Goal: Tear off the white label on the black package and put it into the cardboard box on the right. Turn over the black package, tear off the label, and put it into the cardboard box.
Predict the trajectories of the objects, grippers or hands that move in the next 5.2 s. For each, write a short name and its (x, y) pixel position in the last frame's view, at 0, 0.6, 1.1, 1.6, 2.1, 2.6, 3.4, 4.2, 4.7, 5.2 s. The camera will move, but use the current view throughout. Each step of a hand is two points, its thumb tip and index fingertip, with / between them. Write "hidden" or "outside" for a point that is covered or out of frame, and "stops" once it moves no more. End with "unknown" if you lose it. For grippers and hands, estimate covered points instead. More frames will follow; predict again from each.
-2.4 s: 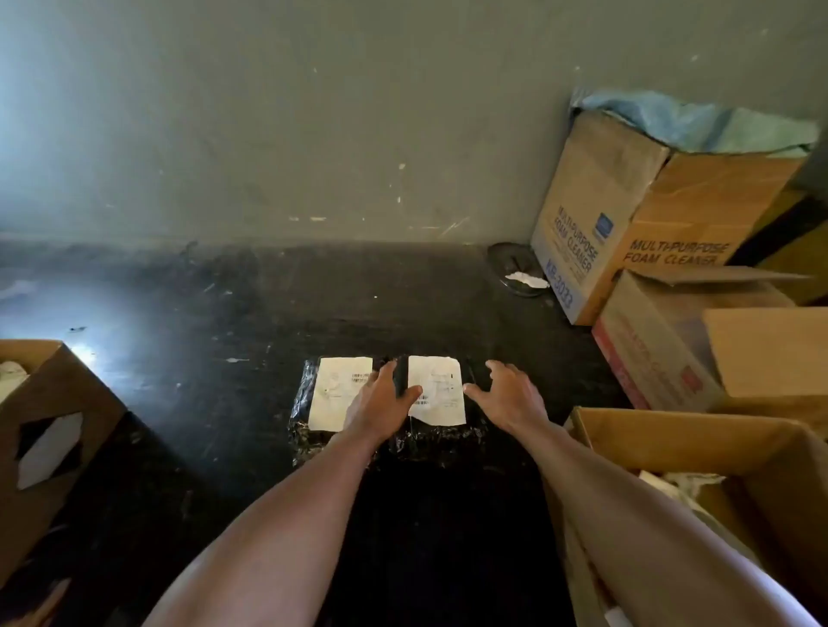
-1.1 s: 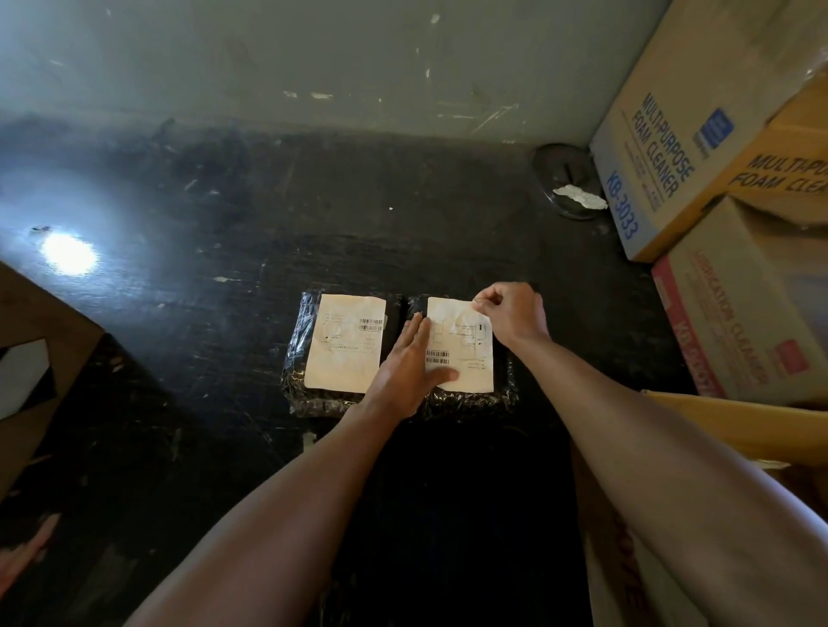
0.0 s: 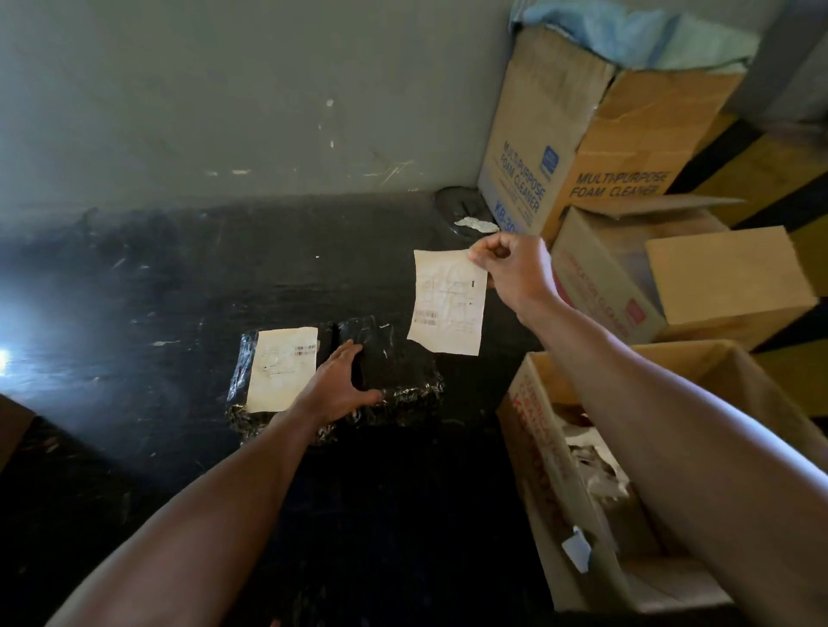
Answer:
white shipping label: (448, 301) (627, 387) (611, 472) (608, 472) (612, 461) stops
black plastic-wrapped package: (388, 365) (388, 365) (388, 365) (388, 365) (388, 365) (390, 353) (397, 427) (412, 504) stops
left hand: (384, 397)/(358, 344) (544, 440)/(511, 363) (612, 499)/(561, 395) (609, 492)/(565, 398) (473, 402)/(427, 347) (389, 371)/(355, 343) (394, 466)/(341, 420) (399, 484)/(352, 438) (397, 398)/(370, 359) (397, 397)/(361, 356)
right hand: (474, 254)/(473, 251) (658, 358)/(658, 336) (632, 441)/(637, 441) (630, 447)/(639, 422) (553, 354)/(570, 329) (404, 365)/(436, 335) (413, 456)/(446, 410) (425, 473)/(449, 431) (410, 359)/(424, 333) (397, 350)/(406, 329)

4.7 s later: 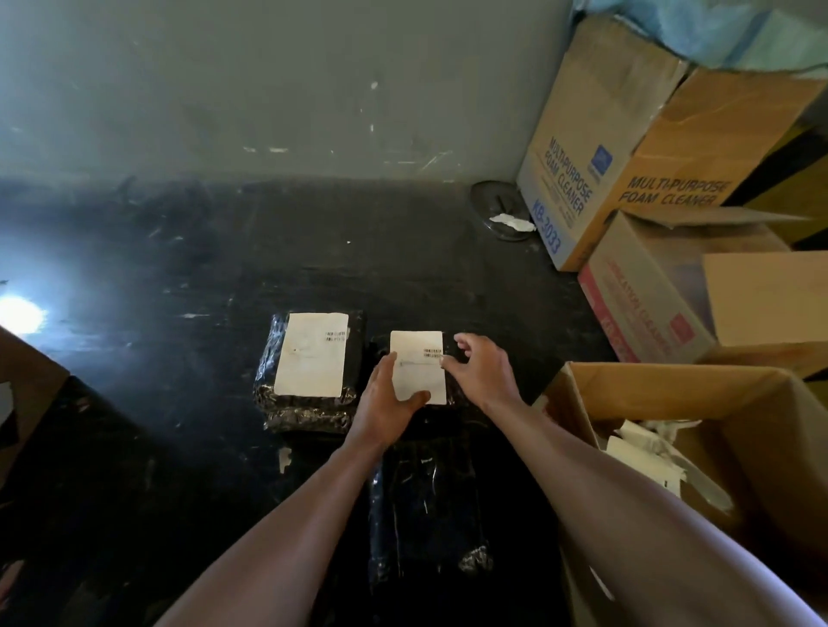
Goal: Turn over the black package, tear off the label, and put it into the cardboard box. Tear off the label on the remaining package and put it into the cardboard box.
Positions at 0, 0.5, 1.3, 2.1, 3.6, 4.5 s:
small white shipping label: (418, 366) (418, 366) (418, 358) (523, 338) (672, 510) hidden
left hand: (426, 396)/(400, 353) (423, 393)/(388, 348) (421, 411)/(383, 355) (465, 421)/(427, 364) (620, 516)/(562, 414) (284, 384)/(231, 347)
right hand: (441, 357)/(457, 332) (425, 345)/(435, 324) (432, 328)/(434, 325) (554, 312)/(559, 299) (672, 486)/(712, 453) (376, 340)/(392, 313)

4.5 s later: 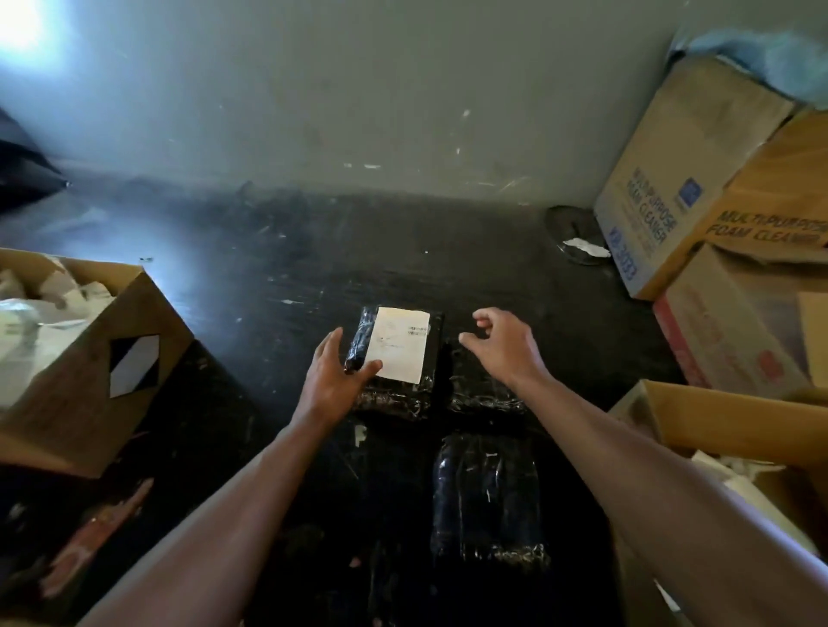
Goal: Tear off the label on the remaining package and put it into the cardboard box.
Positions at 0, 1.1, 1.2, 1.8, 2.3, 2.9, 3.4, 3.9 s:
white shipping label: (399, 344) (399, 346) (398, 346) (394, 341) (399, 308) (578, 378) (744, 515) (728, 538)
left hand: (381, 362)/(338, 326) (395, 359)/(362, 316) (395, 359)/(363, 316) (387, 375)/(367, 321) (385, 383)/(370, 322) (438, 382)/(431, 335) (723, 542)/(674, 453) (749, 597)/(675, 464)
right hand: (462, 335)/(476, 313) (414, 312)/(412, 315) (413, 311)/(412, 315) (413, 308)/(414, 310) (424, 267)/(423, 266) (614, 346)/(615, 342) (804, 513)/(814, 518) (793, 556)/(800, 549)

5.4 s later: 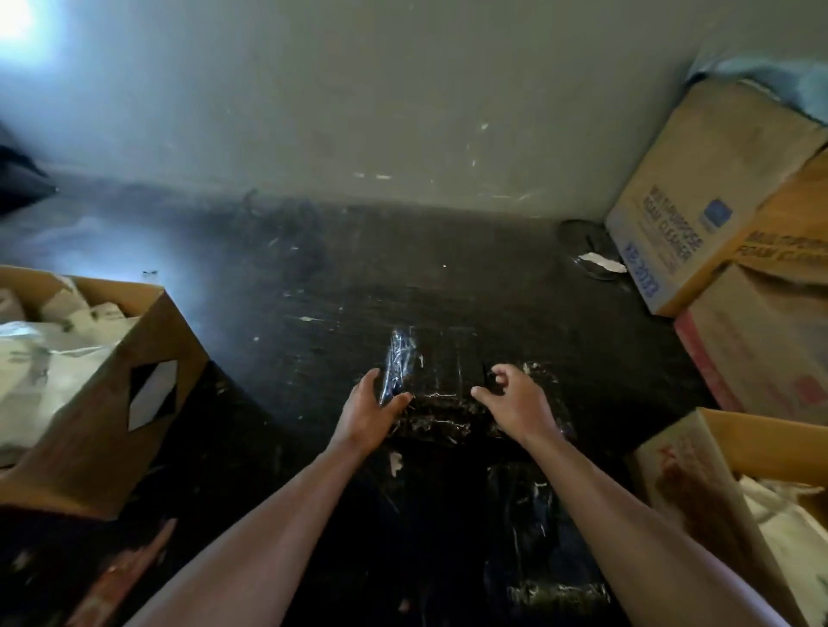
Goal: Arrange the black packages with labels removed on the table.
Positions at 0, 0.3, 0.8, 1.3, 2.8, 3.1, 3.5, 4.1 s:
black plastic-wrapped package: (432, 375) (433, 370) (422, 427) (413, 523) stops
left hand: (409, 395)/(377, 370) (427, 401)/(402, 355) (409, 477)/(377, 407) (402, 591)/(367, 499) (423, 392)/(390, 352) stops
right hand: (472, 386)/(494, 367) (448, 381)/(484, 355) (435, 458)/(476, 416) (434, 560)/(471, 513) (444, 358)/(457, 349) (440, 358)/(445, 351) (440, 352)/(443, 351) (443, 344)/(446, 346)

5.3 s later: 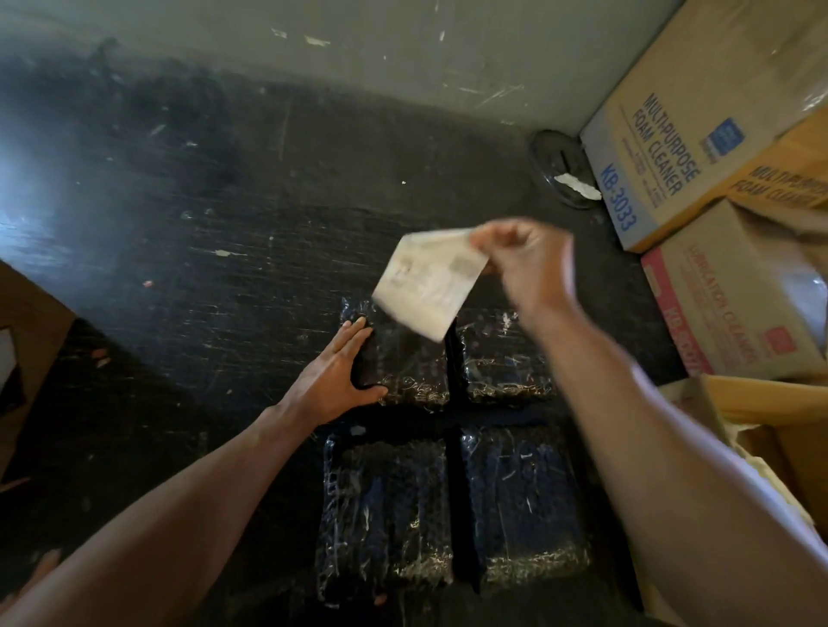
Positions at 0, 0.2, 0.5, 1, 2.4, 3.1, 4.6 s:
white label with handwriting: (430, 281) (484, 239) (516, 305) (781, 440) (746, 509) (762, 495) (762, 495)
black plastic-wrapped package: (524, 504) (524, 504) (524, 504) (524, 504) (524, 504) (524, 504) (517, 330)
left hand: (387, 390)/(367, 321) (390, 388)/(367, 321) (401, 390)/(375, 313) (633, 477)/(609, 409) outside/(761, 475) (598, 530)/(511, 443) (518, 357)/(468, 313)
right hand: (468, 244)/(472, 241) (515, 190)/(522, 182) (552, 276)/(556, 263) outside (811, 522)/(822, 482) (716, 474)/(731, 409) (538, 358)/(570, 325)

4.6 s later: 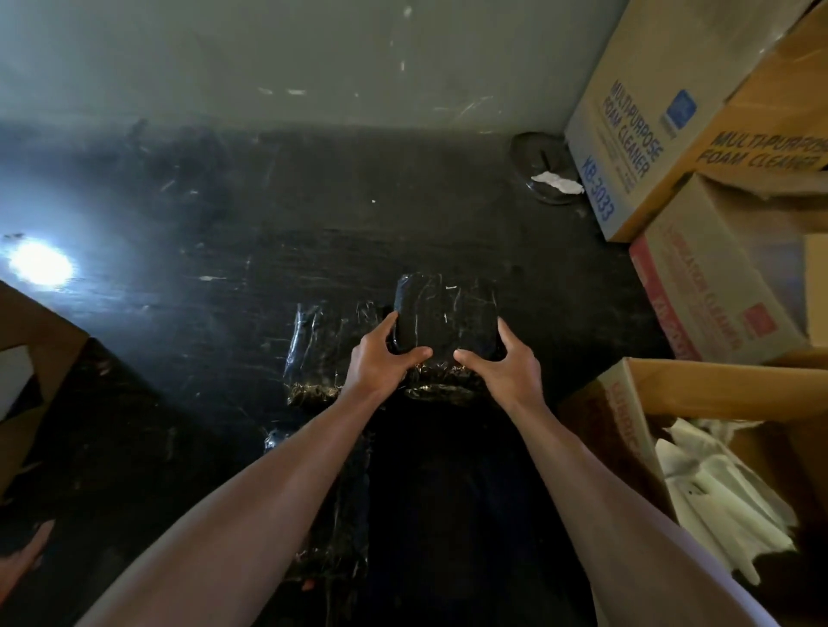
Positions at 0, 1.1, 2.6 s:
black plastic-wrapped package: (321, 504) (315, 500) (331, 331)
left hand: (432, 350)/(394, 313) (289, 541)/(246, 476) (307, 339)/(284, 308)
right hand: (453, 350)/(503, 318) (318, 541)/(376, 462) (333, 349)/(380, 310)

